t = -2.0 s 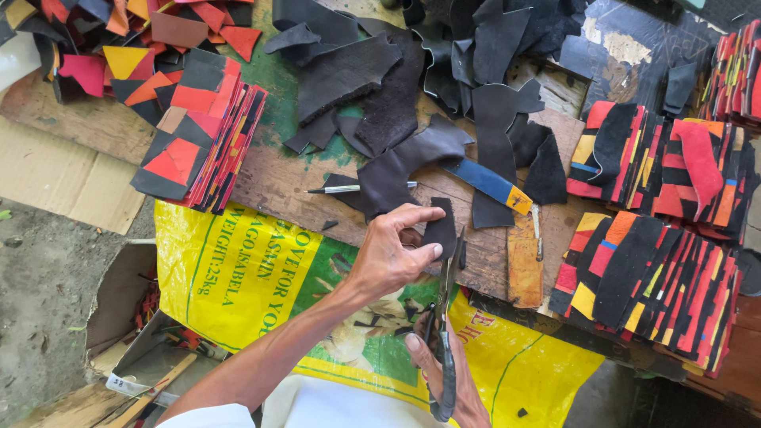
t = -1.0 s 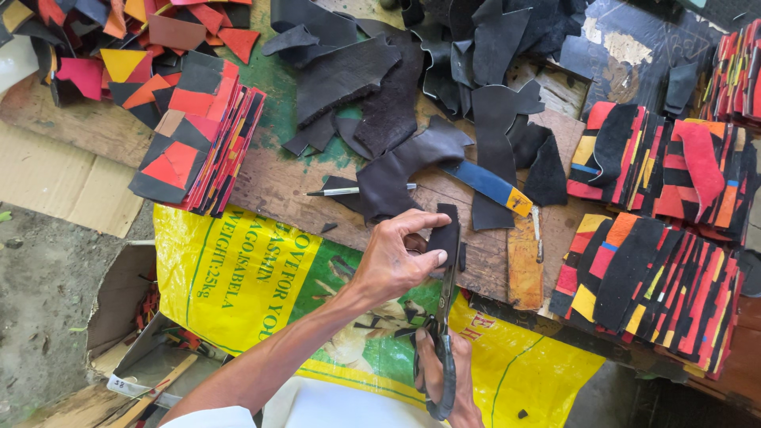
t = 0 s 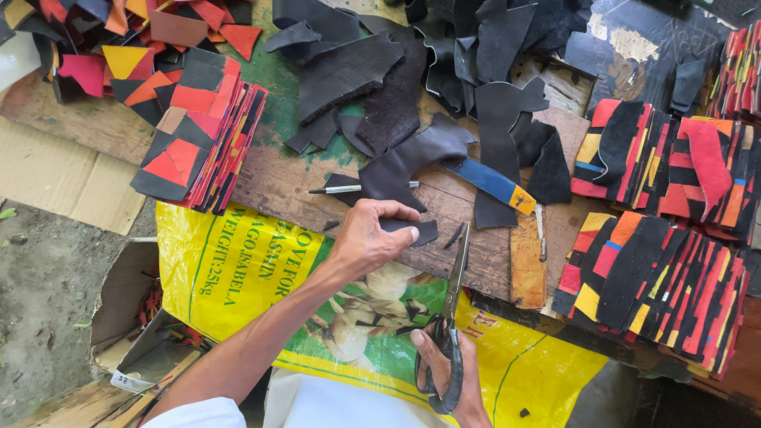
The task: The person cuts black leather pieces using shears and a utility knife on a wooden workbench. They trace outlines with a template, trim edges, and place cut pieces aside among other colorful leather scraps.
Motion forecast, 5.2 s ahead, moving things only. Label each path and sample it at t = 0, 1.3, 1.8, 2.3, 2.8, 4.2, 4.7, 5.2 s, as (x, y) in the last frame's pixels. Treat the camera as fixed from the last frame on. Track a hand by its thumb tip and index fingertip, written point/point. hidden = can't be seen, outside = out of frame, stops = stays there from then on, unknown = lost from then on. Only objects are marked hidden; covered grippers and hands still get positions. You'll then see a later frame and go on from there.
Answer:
black-handled metal shears: (447, 326) (435, 343) (433, 336) (434, 338) (437, 338) (501, 233) (492, 258) (492, 258)
silver-white pen: (354, 188) (354, 188) (354, 188) (354, 188) (354, 188) (354, 188) (322, 161) (286, 161)
small black leather piece: (414, 231) (419, 239) (422, 246) (424, 251) (424, 248) (419, 230) (415, 229) (428, 233)
small black leather piece: (344, 188) (344, 188) (344, 188) (344, 188) (344, 188) hidden (338, 190) (307, 188)
left hand: (413, 233)/(416, 218) (418, 240)/(421, 222) (428, 252)/(428, 233) (425, 239)/(427, 223) (429, 246)/(429, 224) (345, 195)/(352, 173) (314, 182)/(302, 166) (297, 181)/(285, 180)
right hand: (416, 333)/(420, 345) (415, 362)/(414, 358) (410, 348)/(413, 358) (412, 348)/(419, 362) (413, 347)/(417, 361) (491, 257)/(513, 242) (432, 240)/(439, 220) (432, 249)/(436, 234)

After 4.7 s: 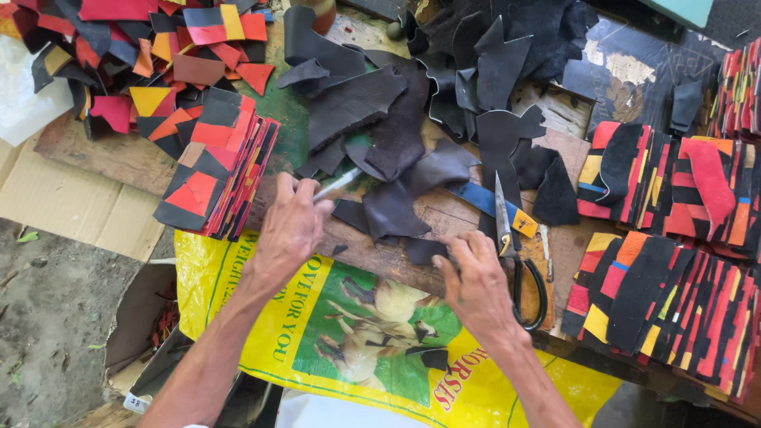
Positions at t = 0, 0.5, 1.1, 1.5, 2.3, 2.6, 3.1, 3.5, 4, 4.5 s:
silver-white pen: (334, 187) (301, 188) (458, 182) (496, 174) (398, 175) (391, 187) (331, 185) (321, 191) (326, 195) (327, 190)
small black leather piece: (423, 251) (436, 255) (490, 229) hidden hidden hidden hidden hidden hidden hidden
small black leather piece: (350, 214) (319, 213) (480, 203) hidden hidden hidden hidden hidden hidden hidden
long black leather strip: (499, 164) (499, 164) (499, 164) (499, 164) (499, 164) (499, 164) (560, 80) (490, 143) outside outside
left hand: (326, 207)/(316, 192) (311, 207)/(299, 205) (480, 205)/(483, 203) (517, 205)/(511, 181) (424, 196)/(415, 178) (411, 204)/(401, 188) (353, 209)/(348, 196) (342, 216)/(340, 203) stops
right hand: (440, 262)/(446, 241) (440, 270)/(445, 255) (495, 226)/(516, 207) (593, 189)/(605, 175) (723, 113)/(740, 107) (564, 124)/(575, 104) (639, 22)/(674, 11) (538, 58)/(541, 49) outside (477, 103)/(521, 66)

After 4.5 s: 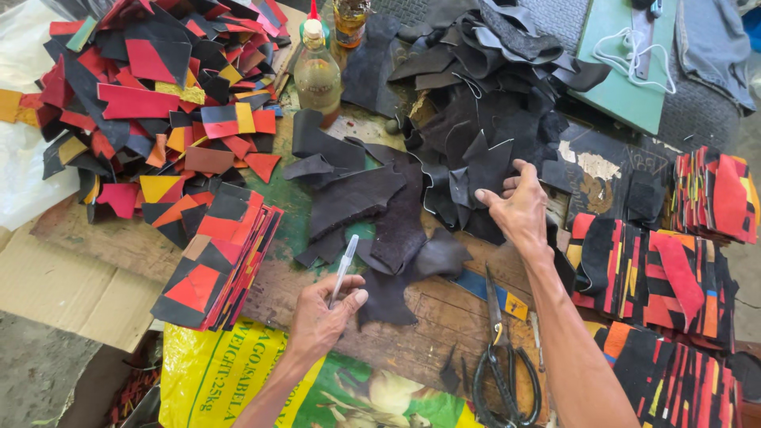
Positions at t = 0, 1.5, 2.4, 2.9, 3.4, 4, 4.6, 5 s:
silver-white pen: (344, 267) (386, 296) (400, 292) (378, 267) (380, 284) (381, 280) (390, 275) (395, 274)
blue template strip with yellow tip: (489, 292) (489, 292) (462, 287) (468, 297) (404, 338) (407, 336) (408, 328) (413, 327)
jagged dark leather scrap: (386, 300) (392, 341) (406, 325) (397, 314) (406, 302) (409, 299) (410, 296) (414, 294)
glossy dark leather scrap: (440, 256) (480, 279) (482, 243) stops
left hand: (366, 295)/(363, 283) (378, 331)/(379, 322) (385, 312)/(382, 299) (373, 293)/(367, 287) (375, 317)/(372, 302) (376, 317)/(369, 301) (381, 311)/(372, 296) (384, 309)/(373, 293)
right hand: (481, 195)/(518, 167) (515, 295)/(517, 276) (462, 297)/(463, 271) (465, 280)/(462, 262) (419, 318)/(418, 287) (433, 298)/(437, 280) (446, 317)/(434, 298) (444, 356)/(445, 329)

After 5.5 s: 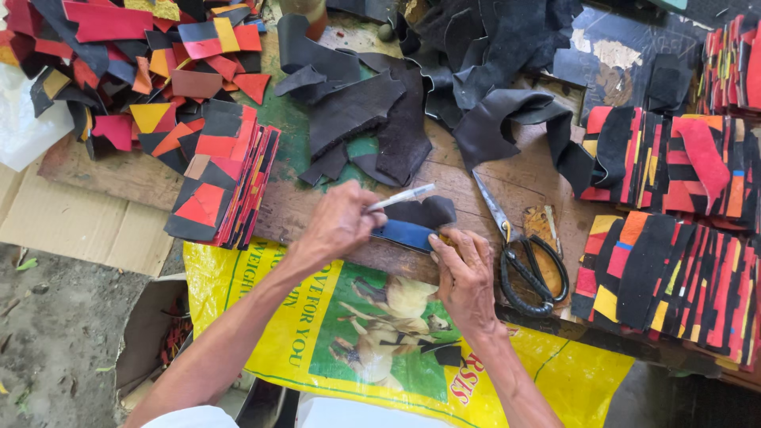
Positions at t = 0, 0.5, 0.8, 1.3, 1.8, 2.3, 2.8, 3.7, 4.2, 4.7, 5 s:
silver-white pen: (400, 197) (388, 195) (386, 192) (385, 193) (386, 191) (385, 191) (385, 192) (387, 196) (377, 183) (384, 192) (378, 189)
left hand: (373, 212)/(376, 208) (373, 221)/(370, 211) (370, 218)/(372, 211) (372, 219)/(370, 210) (372, 220)/(370, 208) (372, 219)/(369, 208) (373, 220)/(369, 210) (371, 221)/(371, 213) (367, 213)/(365, 205) (359, 215)/(359, 213) (366, 227)/(362, 219)
right hand: (440, 254)/(435, 235) (442, 256)/(437, 239) (440, 257)/(430, 237) (442, 258)/(432, 236) (446, 259)/(433, 236) (453, 253)/(432, 236) (433, 288)/(408, 235) (434, 267)/(408, 238) (418, 274)/(404, 235) (414, 280)/(394, 239) (413, 280)/(395, 239)

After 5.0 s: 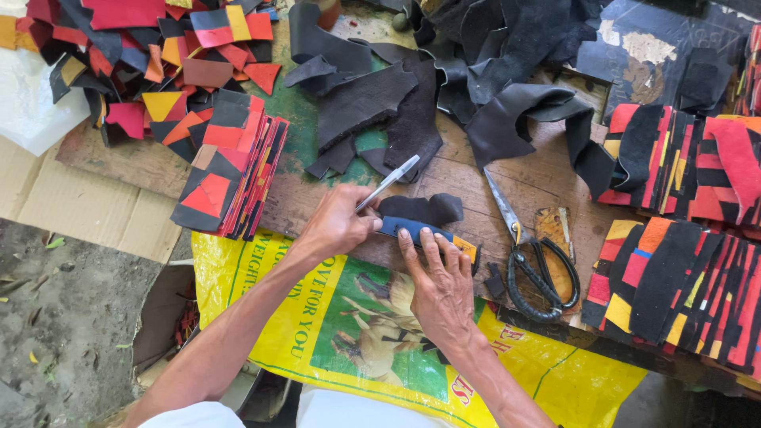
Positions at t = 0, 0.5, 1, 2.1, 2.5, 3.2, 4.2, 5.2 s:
silver-white pen: (389, 182) (416, 195) (381, 160) (398, 202) (397, 203) (395, 197) (388, 173) (437, 187)
blue template strip with yellow tip: (421, 233) (426, 233) (423, 231) (420, 231) (417, 233) (416, 232) (421, 232) (447, 239)
jagged dark leather scrap: (426, 209) (426, 209) (426, 209) (433, 208) (431, 208) (430, 206) (457, 206) (457, 206)
left hand: (375, 221)/(372, 212) (379, 222)/(383, 210) (374, 188)/(368, 185) (384, 218)/(388, 209) (386, 220)/(389, 209) (384, 219)/(388, 205) (383, 199)/(383, 190) (445, 214)/(445, 204)
right hand: (422, 277)/(404, 235) (423, 276)/(405, 233) (420, 275)/(402, 232) (445, 258)/(436, 235) (449, 257)/(443, 238) (452, 258)/(442, 234) (429, 277)/(408, 232) (412, 282)/(407, 248)

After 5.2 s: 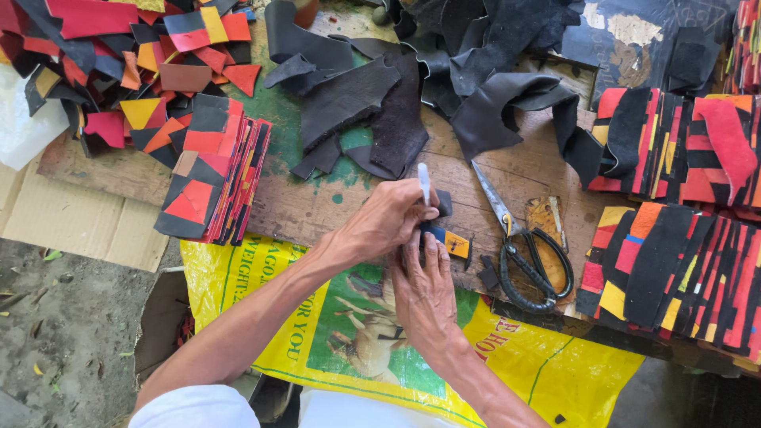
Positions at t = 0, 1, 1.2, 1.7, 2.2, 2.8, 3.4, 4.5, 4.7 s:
silver-white pen: (423, 184) (369, 190) (412, 197) (405, 195) (341, 205) (348, 208) (362, 211) (407, 235) (407, 235)
blue template strip with yellow tip: (438, 235) (418, 233) (423, 234) (430, 235) (400, 227) (396, 226) (412, 232) stops
left hand: (433, 211)/(433, 201) (370, 209)/(374, 193) (403, 213)/(400, 199) (415, 214)/(418, 205) (361, 212)/(361, 203) (362, 221)/(362, 212) (375, 225)/(373, 215) (434, 247)/(426, 238) (434, 246)/(427, 238)
right hand: (405, 281)/(398, 247) (409, 276)/(394, 230) (404, 278)/(396, 241) (406, 277)/(396, 244) (430, 253)/(391, 224) (424, 243)/(388, 224) (427, 242)/(397, 228) (432, 236)/(400, 225) (433, 234)/(399, 223)

